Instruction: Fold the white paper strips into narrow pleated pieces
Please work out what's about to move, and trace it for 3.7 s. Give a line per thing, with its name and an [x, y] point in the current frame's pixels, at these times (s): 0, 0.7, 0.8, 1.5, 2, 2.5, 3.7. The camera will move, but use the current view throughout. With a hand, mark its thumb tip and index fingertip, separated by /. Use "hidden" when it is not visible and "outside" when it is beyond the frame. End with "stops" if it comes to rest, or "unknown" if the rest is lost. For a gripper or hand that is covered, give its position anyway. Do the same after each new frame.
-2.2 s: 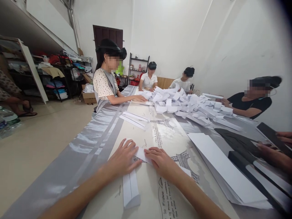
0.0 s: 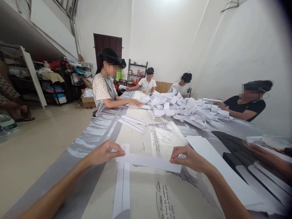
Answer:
white paper strip: [149, 162] [145, 137] [151, 139] [151, 178] [152, 175] stops
left hand: [127, 154]/[124, 160] [125, 146]/[123, 155] [130, 149]/[129, 159] [138, 152]/[136, 160] [135, 150]/[133, 157] [136, 149]/[134, 158] [141, 157]/[138, 171]
right hand: [170, 160]/[170, 164] [177, 136]/[173, 133] [170, 139]/[166, 137] [146, 167]/[141, 152] [148, 163]/[142, 152] [148, 162]/[144, 153] [147, 160]/[144, 159]

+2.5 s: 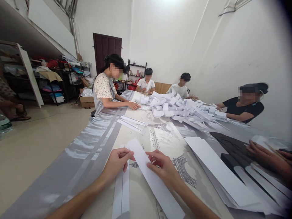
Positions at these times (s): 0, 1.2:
left hand: [136, 151]/[134, 159] [141, 159]/[138, 172]
right hand: [148, 163]/[144, 154] [147, 162]/[144, 160]

